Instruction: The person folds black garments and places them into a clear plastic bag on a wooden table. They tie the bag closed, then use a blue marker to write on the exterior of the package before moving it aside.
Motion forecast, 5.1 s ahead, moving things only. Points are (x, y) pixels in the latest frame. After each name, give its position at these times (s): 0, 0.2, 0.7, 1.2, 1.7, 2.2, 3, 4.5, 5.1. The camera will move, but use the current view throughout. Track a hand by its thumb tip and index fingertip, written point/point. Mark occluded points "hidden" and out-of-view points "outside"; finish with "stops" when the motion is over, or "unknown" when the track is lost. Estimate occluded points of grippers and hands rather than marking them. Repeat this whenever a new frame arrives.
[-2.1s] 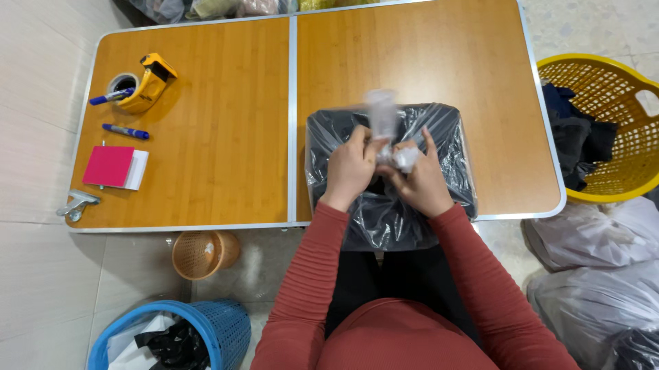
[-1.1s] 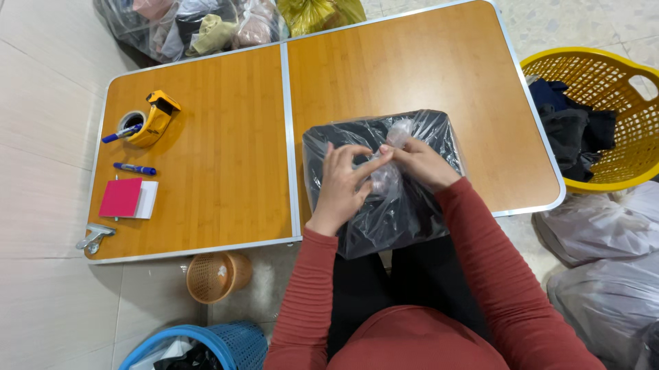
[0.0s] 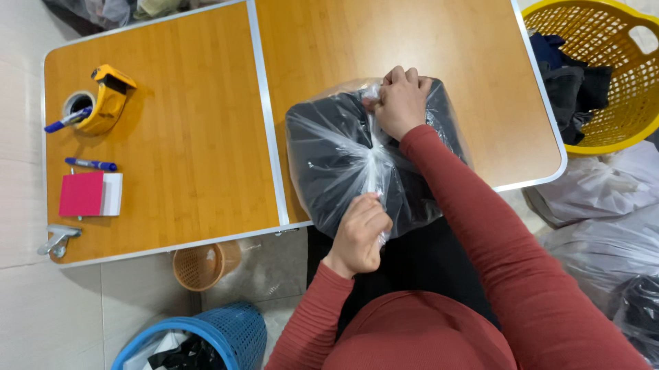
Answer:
left hand: (378, 236)/(385, 230) (378, 244)/(382, 240) (350, 201)/(354, 185) (364, 175)/(352, 134) (361, 178)/(348, 137) (359, 178)/(352, 141) (341, 178)/(340, 142) (365, 186)/(372, 175) (359, 216)/(368, 212)
right hand: (370, 103)/(381, 103) (367, 106)/(374, 107) (379, 106)/(393, 92) (370, 111)/(383, 84) (365, 110)/(384, 79) (365, 114)/(376, 90) (369, 113)/(385, 81) (376, 115)/(384, 103) (385, 108)/(384, 99)

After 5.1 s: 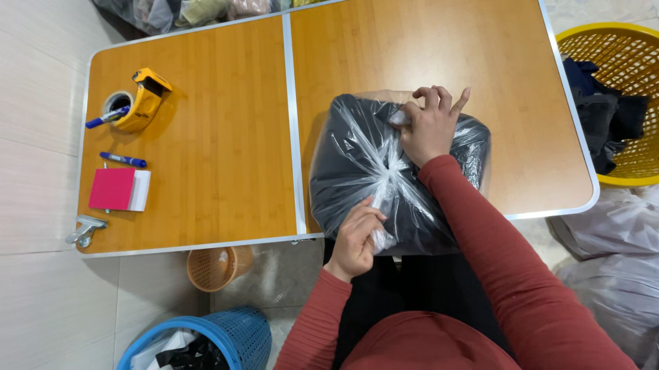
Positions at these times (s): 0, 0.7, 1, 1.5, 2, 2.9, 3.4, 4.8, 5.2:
clear plastic bag of black garments: (396, 175) (396, 172) (397, 173) (396, 172) (389, 178) (386, 180) (384, 179) (384, 180) (388, 185)
left hand: (371, 232)/(380, 229) (389, 167)/(376, 156) (377, 169)/(379, 148) (384, 167)/(389, 159) (383, 140)/(385, 134) (375, 165)/(377, 148) (374, 160)/(365, 143) (351, 161)/(357, 162) (341, 169)/(347, 156)
right hand: (405, 125)/(405, 116) (389, 134)/(380, 134) (399, 129)/(393, 110) (390, 134)/(379, 100) (412, 155)/(406, 151) (388, 154)/(394, 151) (386, 148)/(390, 150) (396, 158)/(407, 148) (406, 169)/(404, 161)

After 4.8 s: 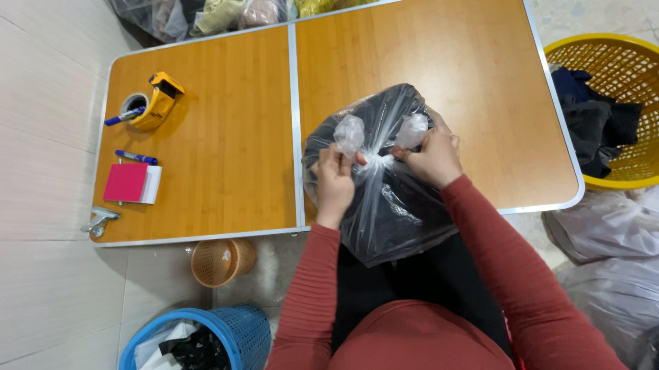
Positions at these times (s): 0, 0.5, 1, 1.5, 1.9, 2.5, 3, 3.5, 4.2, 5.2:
clear plastic bag of black garments: (383, 173) (386, 177) (397, 178) (391, 175) (384, 174) (388, 176) (387, 174) (385, 177) (386, 173) (389, 178)
left hand: (351, 152)/(356, 154) (341, 161)/(347, 148) (388, 151)/(374, 143) (375, 162)/(379, 154) (376, 150)/(378, 150) (380, 165)/(381, 144) (377, 161)/(375, 141) (376, 165)/(374, 154) (376, 162)/(366, 156) (379, 167)/(373, 164)
right hand: (396, 152)/(407, 143) (405, 162)/(403, 154) (402, 122)/(395, 131) (371, 152)/(376, 121) (378, 159)/(378, 143) (386, 153)/(390, 153) (378, 160)/(382, 149) (381, 166)/(385, 154) (387, 163)/(387, 150) (395, 158)/(385, 165)

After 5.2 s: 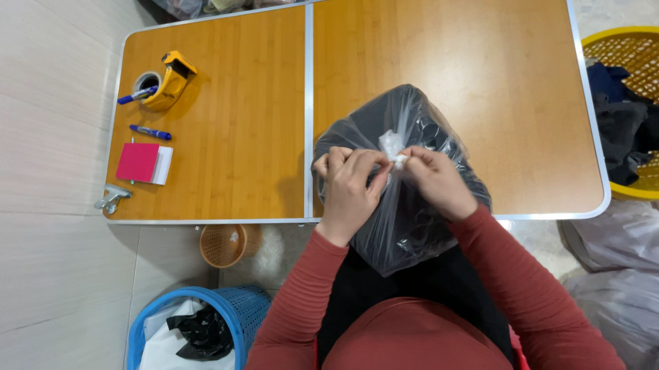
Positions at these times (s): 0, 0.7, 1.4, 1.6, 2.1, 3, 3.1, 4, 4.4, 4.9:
clear plastic bag of black garments: (399, 179) (396, 182) (401, 165) (404, 166) (416, 160) (374, 169) (367, 169) (283, 139) stops
left hand: (389, 168)/(384, 165) (398, 175)/(388, 172) (404, 216)/(388, 206) (406, 173)/(399, 162) (428, 150)/(438, 142) (393, 172)/(382, 141) (372, 170)/(368, 151) (141, 173)/(117, 167) (114, 162)/(113, 172) (141, 155)/(132, 148)
right hand: (406, 158)/(396, 165) (412, 153)/(402, 161) (439, 82)/(439, 85) (433, 90)/(439, 87) (444, 148)/(461, 158) (381, 153)/(396, 117) (379, 152)/(395, 117) (283, 179)/(275, 142) (267, 187)/(255, 155) (241, 198)/(223, 175)

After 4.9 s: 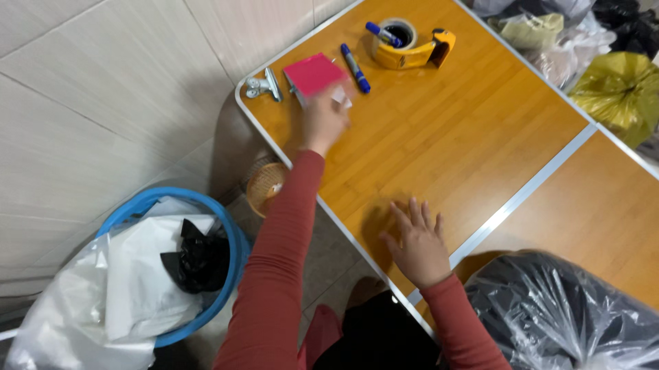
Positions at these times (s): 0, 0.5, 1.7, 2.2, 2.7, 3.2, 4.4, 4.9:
clear plastic bag of black garments: (561, 323) (561, 323) (561, 323) outside outside outside outside outside
blue marker: (355, 68) (361, 77) outside outside outside (638, 367) (604, 358) (602, 361)
small pink notebook: (317, 81) (310, 92) stops
left hand: (347, 99)/(346, 83) (385, 90)/(379, 87) outside outside outside/(580, 362) outside/(571, 358) (557, 365)/(564, 352) (556, 364)/(563, 350)
right hand: (384, 236)/(393, 200) (390, 248)/(400, 205) outside outside outside (633, 359)/(640, 363) (596, 333)/(604, 348) (598, 343)/(608, 353)

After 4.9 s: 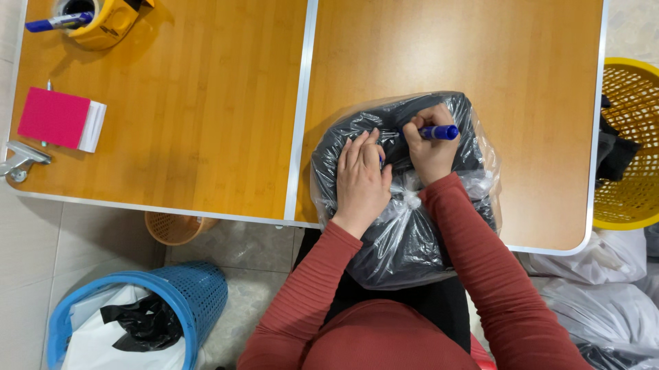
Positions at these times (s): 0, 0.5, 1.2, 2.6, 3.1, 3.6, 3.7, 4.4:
blue marker: (427, 133) (446, 126) (451, 127) (476, 93) (467, 126) (466, 128) (460, 126) (477, 131)
right hand: (411, 123)/(419, 125) (425, 112)/(434, 120) (429, 114)/(437, 120) (462, 76)/(469, 90) (450, 106)/(457, 119) (443, 115)/(450, 122) (443, 113)/(449, 120) (459, 116)/(466, 123)

